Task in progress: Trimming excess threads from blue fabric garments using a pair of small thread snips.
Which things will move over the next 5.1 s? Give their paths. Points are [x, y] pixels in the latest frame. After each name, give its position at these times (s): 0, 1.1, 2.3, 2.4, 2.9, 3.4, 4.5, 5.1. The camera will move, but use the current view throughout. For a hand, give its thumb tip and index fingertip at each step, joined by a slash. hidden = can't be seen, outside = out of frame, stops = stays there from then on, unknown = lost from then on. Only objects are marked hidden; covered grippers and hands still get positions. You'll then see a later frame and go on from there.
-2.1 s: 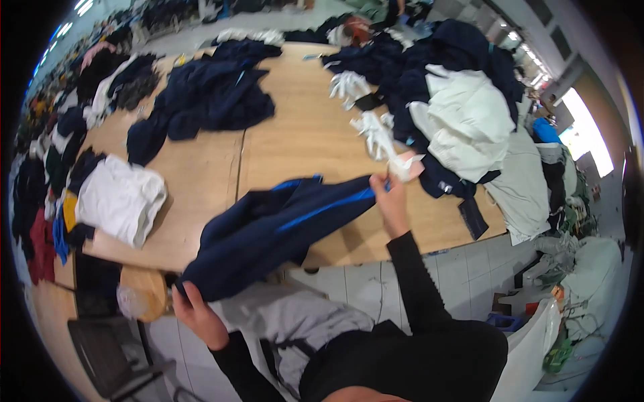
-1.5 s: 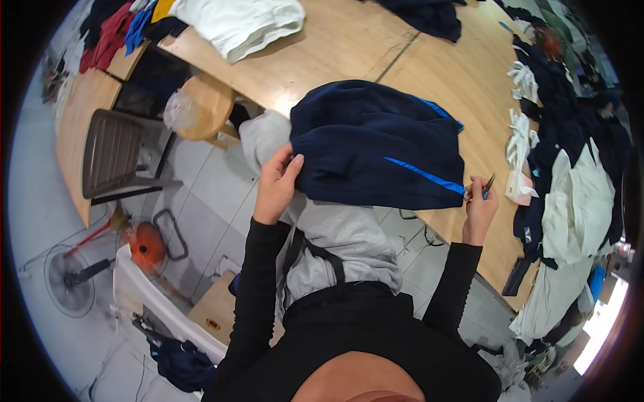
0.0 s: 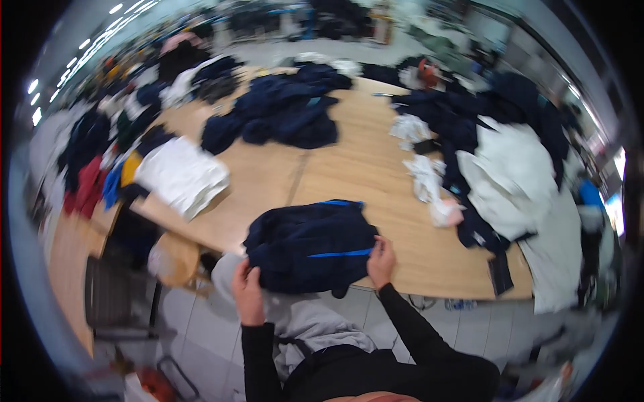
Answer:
navy shorts with blue stripes: [308, 247] [315, 242] [317, 231] [317, 235] [318, 235] [347, 240] [339, 249] [343, 247]
blue-handled thread snips: [379, 241] [377, 245] hidden hidden [384, 221] hidden hidden hidden
left hand: [256, 269]/[251, 257] [282, 293]/[261, 237] [302, 265]/[303, 237] [315, 267]/[310, 240] [310, 260]/[298, 239] [310, 266]/[309, 256] [218, 288]/[339, 397] [258, 251]/[279, 225]
right hand: [379, 242]/[377, 238] [375, 241]/[375, 238] [317, 257]/[328, 247] [334, 255]/[344, 245] [353, 246]/[367, 217] [391, 227]/[404, 218] [375, 247]/[382, 242] [378, 245]/[394, 237]

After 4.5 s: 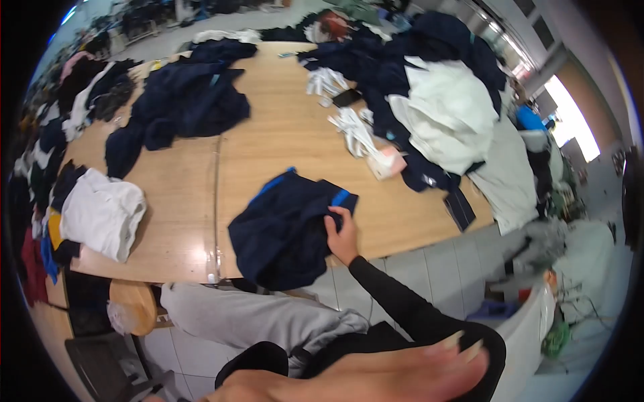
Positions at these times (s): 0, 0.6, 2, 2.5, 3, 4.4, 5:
navy shorts with blue stripes: [287, 231] [291, 228] [271, 249] [272, 254] [294, 234] [275, 241] [277, 247]
blue-handled thread snips: hidden hidden [404, 178] [408, 183] [400, 191] [401, 212] [396, 224]
left hand: outside [200, 296]/[211, 250] [179, 287]/[188, 288] [187, 305]/[193, 308] [254, 267]/[249, 261] [177, 282]/[180, 268] [179, 285]/[189, 266]
right hand: [326, 218]/[332, 210] [328, 215]/[343, 202] [395, 178]/[383, 161] [397, 185]/[387, 168] [393, 177]/[381, 159] [390, 187]/[388, 183] [389, 197]/[378, 178]

